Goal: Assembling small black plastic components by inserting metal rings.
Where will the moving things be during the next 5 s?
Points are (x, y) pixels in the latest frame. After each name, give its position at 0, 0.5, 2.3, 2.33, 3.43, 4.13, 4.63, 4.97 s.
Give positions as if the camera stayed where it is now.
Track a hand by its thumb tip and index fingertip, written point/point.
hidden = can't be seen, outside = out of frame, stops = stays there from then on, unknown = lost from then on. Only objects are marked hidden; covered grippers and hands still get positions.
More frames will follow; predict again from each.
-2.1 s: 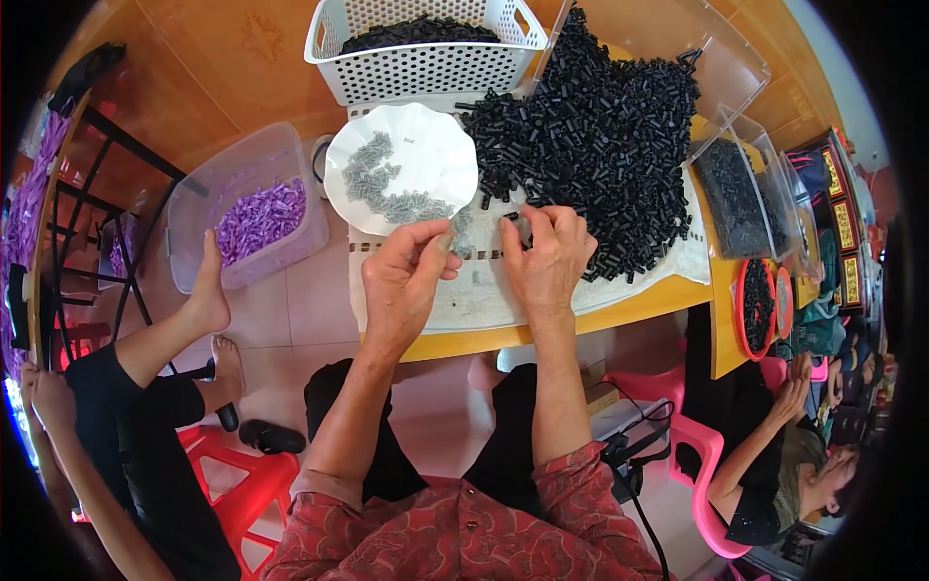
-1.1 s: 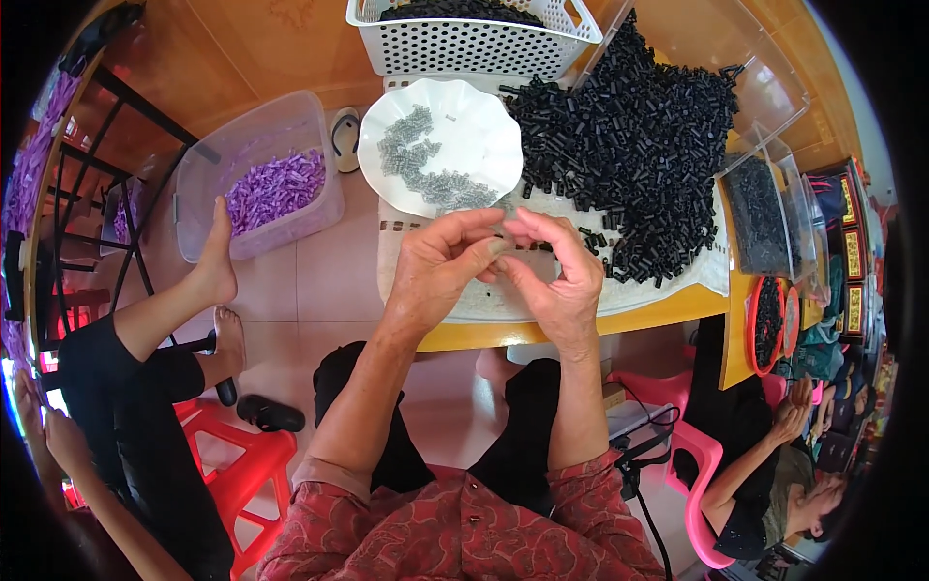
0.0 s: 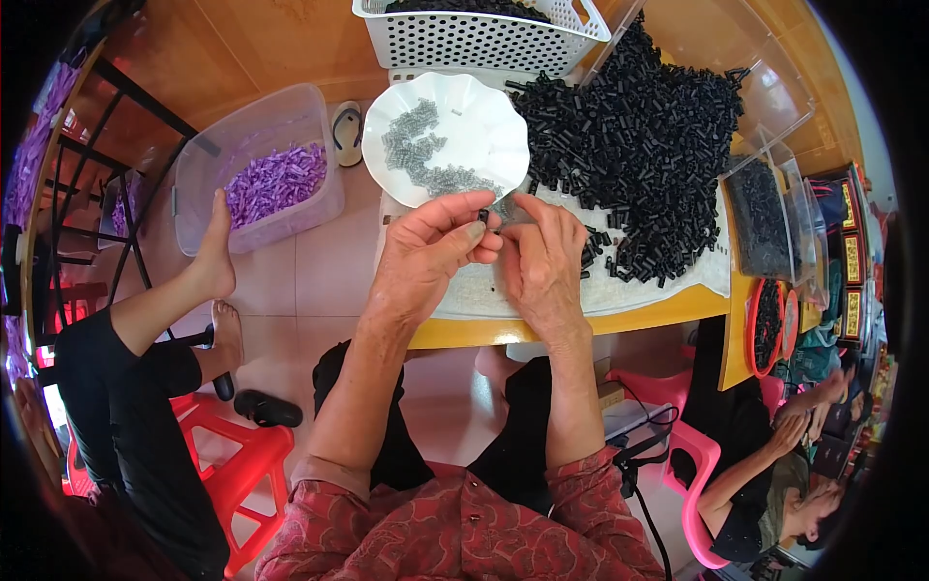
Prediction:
small black plastic piece: (483, 216) (502, 234) (512, 249) (513, 249) hidden hidden hidden hidden
left hand: (478, 229)/(489, 196) (500, 245)/(509, 218) (509, 259)/(524, 229) (509, 259)/(524, 228) (494, 241)/(500, 225) (494, 240)/(499, 223) unknown
right hand: (511, 241)/(514, 233) (535, 238)/(528, 232) (524, 246)/(525, 238) (524, 247)/(524, 238) (595, 235)/(597, 221) (562, 237)/(568, 230) (551, 244)/(558, 242) (527, 263)/(535, 262)

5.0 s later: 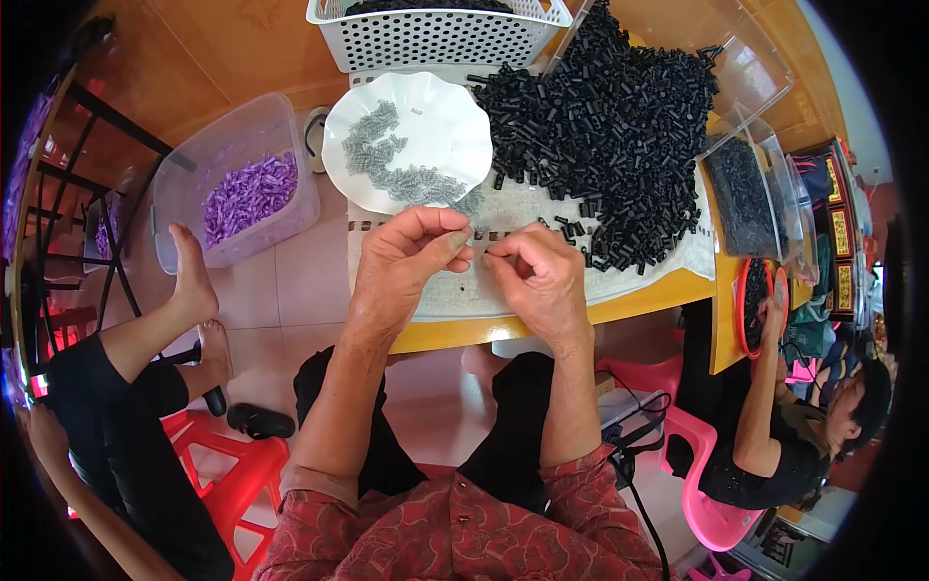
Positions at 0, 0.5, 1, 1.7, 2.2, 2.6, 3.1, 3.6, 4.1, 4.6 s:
right hand: (497, 259)/(504, 258) (508, 241)/(512, 238) (568, 226)/(573, 212) (554, 245)/(560, 222) (542, 233)/(549, 222) (530, 234)/(539, 228) (509, 246)/(519, 239) (508, 247)/(516, 239) (536, 227)/(547, 217) (518, 255)/(516, 240)

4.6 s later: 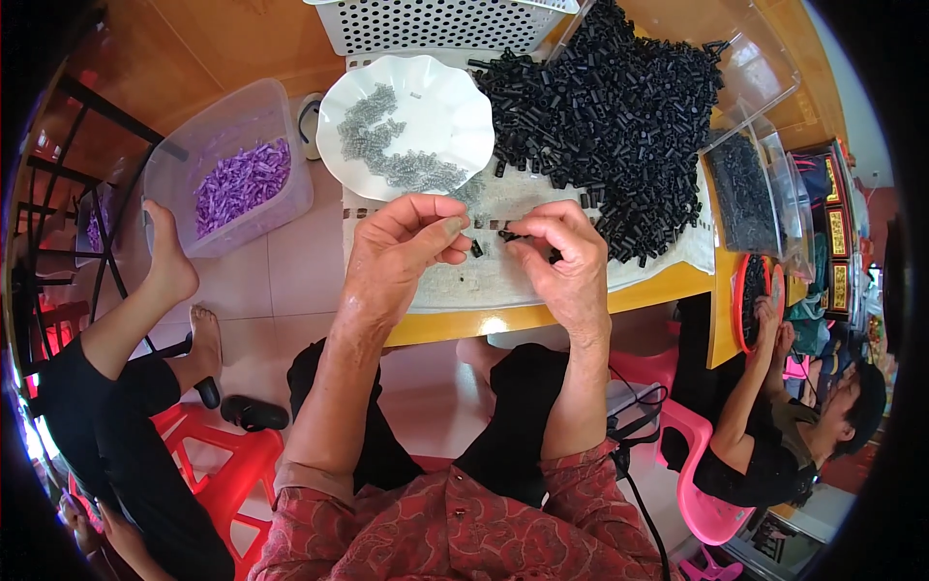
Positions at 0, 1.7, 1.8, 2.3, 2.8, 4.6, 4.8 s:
small black plastic piece: hidden (510, 228) (511, 229) (509, 232) (518, 223) (484, 236) (485, 236)
right hand: (520, 245)/(519, 229) (524, 234)/(523, 218) (524, 234)/(523, 220) (518, 245)/(520, 232) (525, 234)/(533, 226) (497, 245)/(499, 233) (496, 245)/(498, 233)

